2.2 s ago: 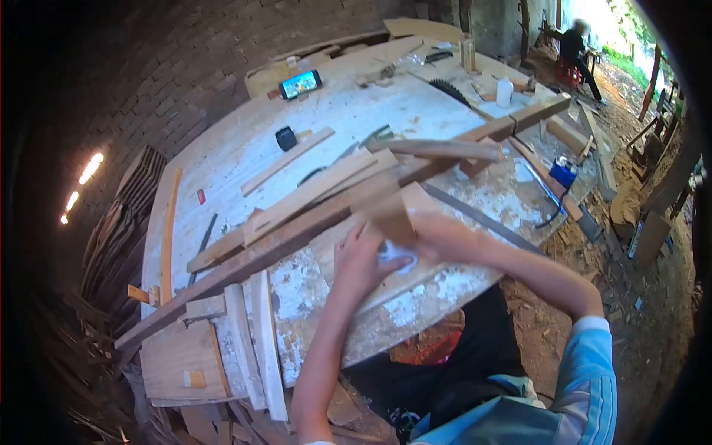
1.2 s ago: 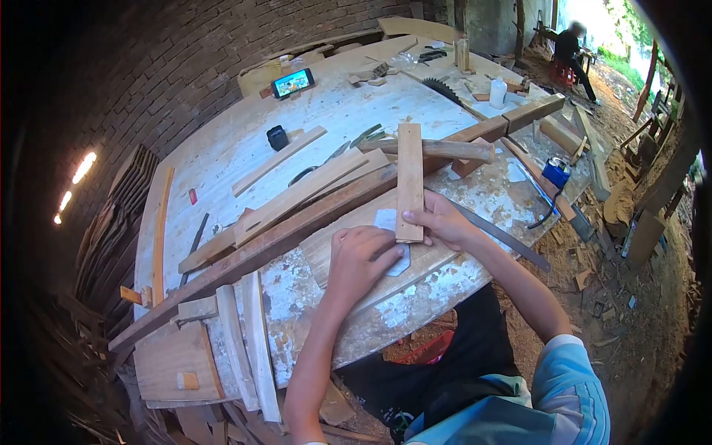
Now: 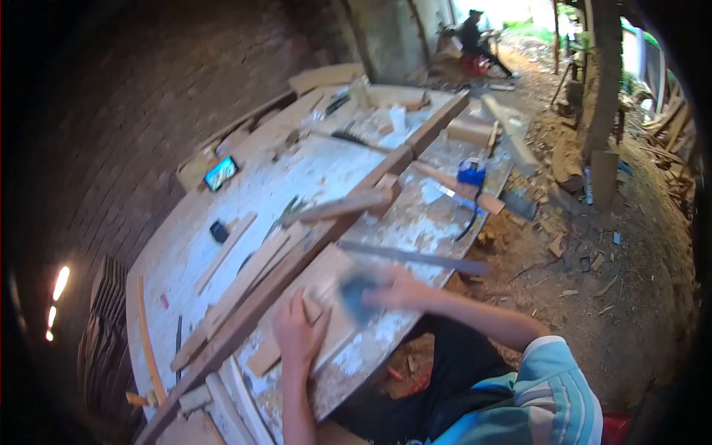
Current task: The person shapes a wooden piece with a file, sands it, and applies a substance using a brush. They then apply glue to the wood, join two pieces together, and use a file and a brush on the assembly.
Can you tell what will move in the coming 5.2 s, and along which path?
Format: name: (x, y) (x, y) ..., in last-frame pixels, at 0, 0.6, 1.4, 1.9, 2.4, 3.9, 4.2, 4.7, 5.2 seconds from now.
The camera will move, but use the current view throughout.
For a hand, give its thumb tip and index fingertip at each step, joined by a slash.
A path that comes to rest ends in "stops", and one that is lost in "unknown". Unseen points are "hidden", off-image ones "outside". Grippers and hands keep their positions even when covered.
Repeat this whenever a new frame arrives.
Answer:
short flat wooden piece: (284, 338) (262, 355) (254, 365) (261, 365) (264, 358) (274, 356) (283, 326) (278, 342) (273, 358)
blue-backed sandpaper: (359, 293) (275, 304) (269, 315) (262, 307) (245, 296) (272, 285) (271, 272) (271, 312) (281, 291)
left hand: (327, 310)/(302, 288) (298, 309)/(284, 311) (259, 311)/(256, 312) (282, 313)/(267, 313) (294, 322)/(275, 311) (309, 318)/(282, 298) (302, 320)/(284, 297) (275, 312)/(263, 302) (311, 315)/(292, 302)
right hand: (360, 302)/(352, 295) (278, 317)/(284, 289) (247, 305)/(258, 316) (228, 299)/(249, 312) (240, 283)/(241, 284) (268, 273)/(256, 265) (263, 272)/(257, 264) (263, 309)/(254, 287) (270, 295)/(263, 272)

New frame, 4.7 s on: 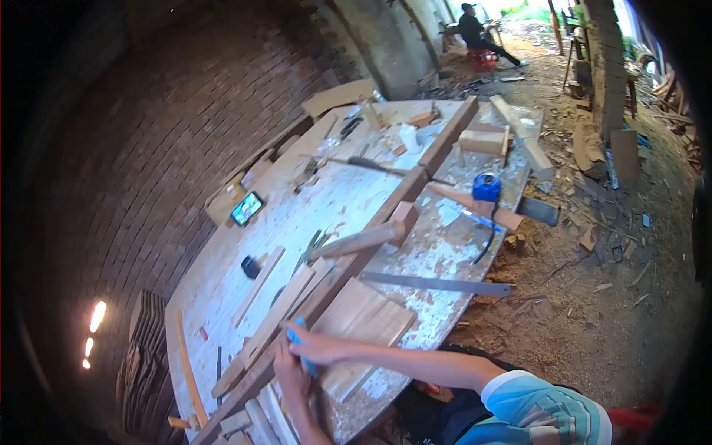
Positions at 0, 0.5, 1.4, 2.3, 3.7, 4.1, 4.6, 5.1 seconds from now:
short flat wooden piece: (307, 373) (304, 387) (306, 388) (290, 395) (295, 388) (296, 387) (299, 389) (308, 381)
blue-backed sandpaper: (300, 345) (310, 326) (312, 327) (308, 345) (306, 321) (303, 322) (305, 320) (315, 303)
left hand: (305, 345)/(293, 336) (336, 347)/(319, 336) (355, 353)/(328, 335) (308, 350)/(299, 342) (320, 351)/(311, 344) (320, 350)/(312, 348) (325, 351)/(317, 350) (338, 349)/(329, 347)
right hand: (293, 343)/(284, 322) (298, 331)/(291, 309) (298, 318)/(294, 305) (293, 341)/(289, 325) (301, 329)/(303, 320) (302, 330)/(301, 321) (303, 327)/(301, 316) (311, 306)/(304, 296)

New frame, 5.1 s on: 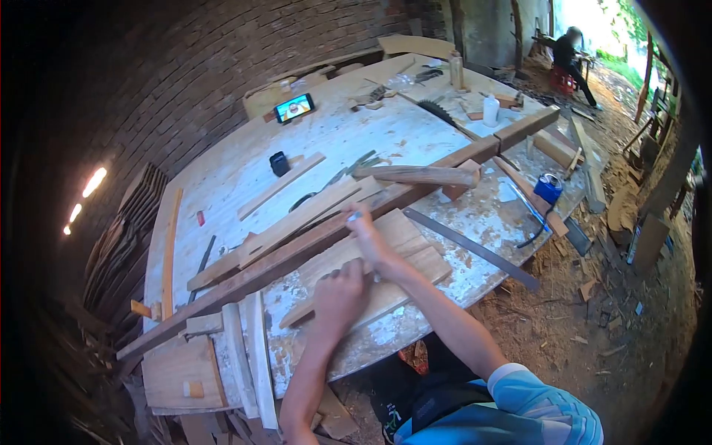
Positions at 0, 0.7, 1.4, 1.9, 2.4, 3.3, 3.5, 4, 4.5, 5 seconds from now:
short flat wooden piece: (317, 303) (291, 310) (329, 307) (304, 308) (308, 299) (306, 292) (291, 311) (296, 316) (285, 316) (295, 317)
blue-backed sandpaper: (354, 220) (329, 242) (358, 218) (348, 249) (350, 250) (337, 240) (322, 253) (314, 230) (313, 249) (321, 248)
left hand: (364, 277)/(356, 272) (336, 270)/(330, 267) (370, 283)/(367, 271) (361, 271)/(334, 280) (370, 284)/(347, 270) (343, 279)/(331, 259) (344, 277)/(331, 261) (343, 268)/(332, 254) (331, 265)/(318, 259) (351, 275)/(338, 265)
right hand: (350, 222)/(343, 208) (329, 244)/(324, 224) (357, 218)/(362, 186) (357, 215)/(350, 201) (358, 219)/(352, 199) (348, 223)/(329, 220) (320, 257)/(317, 234) (312, 237)/(316, 216) (311, 250)/(319, 231) (322, 248)/(326, 225)

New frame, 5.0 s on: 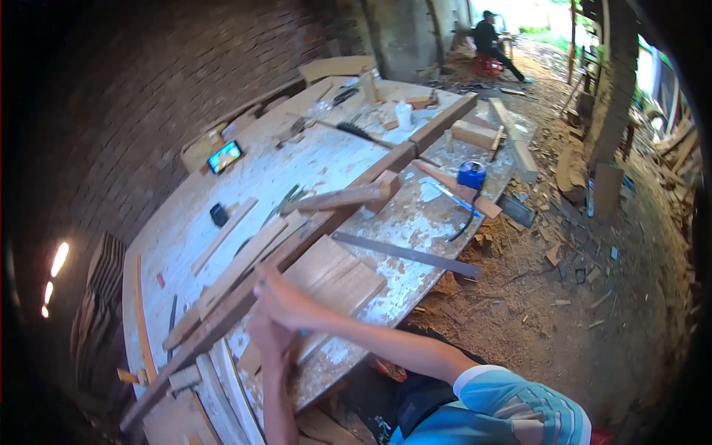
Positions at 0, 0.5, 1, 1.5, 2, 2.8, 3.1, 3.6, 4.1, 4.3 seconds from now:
short flat wooden piece: (255, 354) (276, 333) (271, 330) (325, 299) (316, 304) (316, 304) (316, 304) (316, 304) (323, 300) (319, 304)
blue-backed sandpaper: (265, 287) (344, 257) (425, 223) stops
left hand: (292, 305)/(278, 299) (318, 312)/(298, 298) (326, 303)/(309, 292) (310, 311)/(295, 293) (181, 420)/(166, 415) (192, 426)/(177, 419) (180, 428)/(164, 424) (243, 341)/(231, 330) (307, 308)/(292, 296) (299, 309)/(284, 302)
right hand: (258, 287)/(260, 265) (387, 243)/(374, 227) (389, 289)/(388, 286) (385, 291)/(380, 271) (374, 297)/(364, 273) (473, 427)/(441, 442) outside (483, 442)/outside (377, 203)/(357, 183) (377, 187)/(361, 172)

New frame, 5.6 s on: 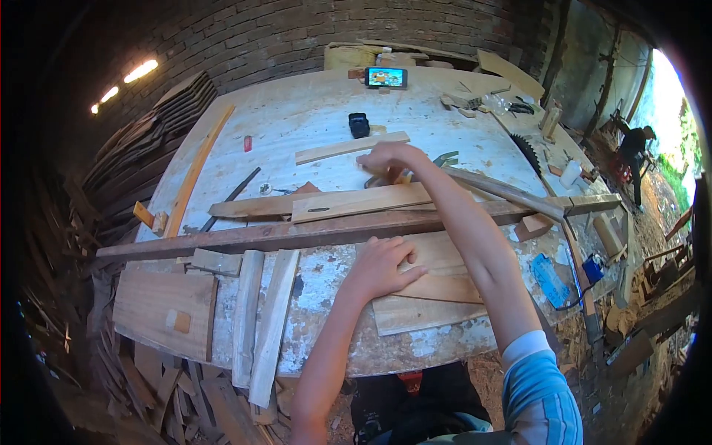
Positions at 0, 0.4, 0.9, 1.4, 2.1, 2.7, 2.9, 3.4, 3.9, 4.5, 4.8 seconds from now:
short flat wooden piece: (434, 286) (438, 285) (431, 279) (436, 282) (443, 283) (431, 256) (429, 254) (422, 254) (416, 246) (438, 239) (421, 246)
yellow-handled paintbrush: (392, 178) (446, 196) (497, 350) (495, 353) (542, 300) (504, 231) (468, 252) (455, 238) (467, 225) (507, 215) (463, 207)
left hand: (423, 272)/(406, 260) (421, 271)/(407, 262) (411, 260)/(409, 256) (417, 263)/(411, 257) (426, 304)/(413, 272) (420, 277)/(408, 251) (421, 276)/(411, 251) (420, 279)/(409, 252) (385, 268)/(383, 234) (402, 255)/(384, 218) (396, 244)/(381, 213)
right hand: (355, 159)/(373, 166) (443, 197)/(433, 185) (460, 362)/(455, 361) (455, 368)/(455, 367) (524, 302)/(522, 282) (486, 241)/(484, 229) (465, 251)/(468, 246) (457, 247)/(458, 239) (460, 235)/(463, 229) (486, 213)/(489, 213) (440, 209)/(429, 206)

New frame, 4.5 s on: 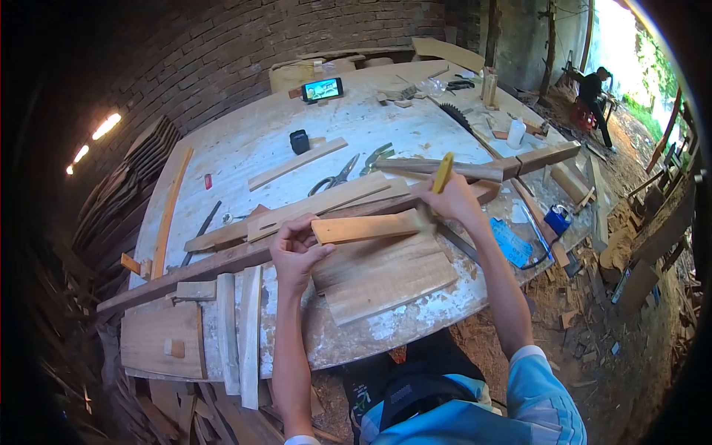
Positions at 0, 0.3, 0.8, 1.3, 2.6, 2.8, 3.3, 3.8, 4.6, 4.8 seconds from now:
short flat wooden piece: (365, 228) (353, 238) (358, 241) (337, 214) (331, 231) (314, 230) (306, 203) (316, 242) (348, 250) (330, 230)
yellow-handled paintbrush: (436, 189) (356, 195) (413, 210) (431, 203) (395, 230) (374, 241) (374, 267) (392, 244) (384, 245) (384, 284)
left hand: (332, 249)/(310, 221) (323, 241)/(308, 217) (356, 255)/(342, 233) (320, 187)/(320, 164) (312, 223)/(327, 167) (263, 203)/(284, 185) (277, 192)/(295, 182) (275, 202)/(303, 187) (295, 213)/(331, 186) (271, 203)/(314, 178)
right hand: (413, 193)/(418, 192) (328, 202)/(326, 202) (400, 205)/(398, 206) (410, 196)/(410, 199) (360, 269)/(359, 222) (336, 283)/(354, 236) (348, 290)/(357, 266) (365, 249)/(382, 230) (376, 251)/(386, 244) (373, 282)/(377, 277)

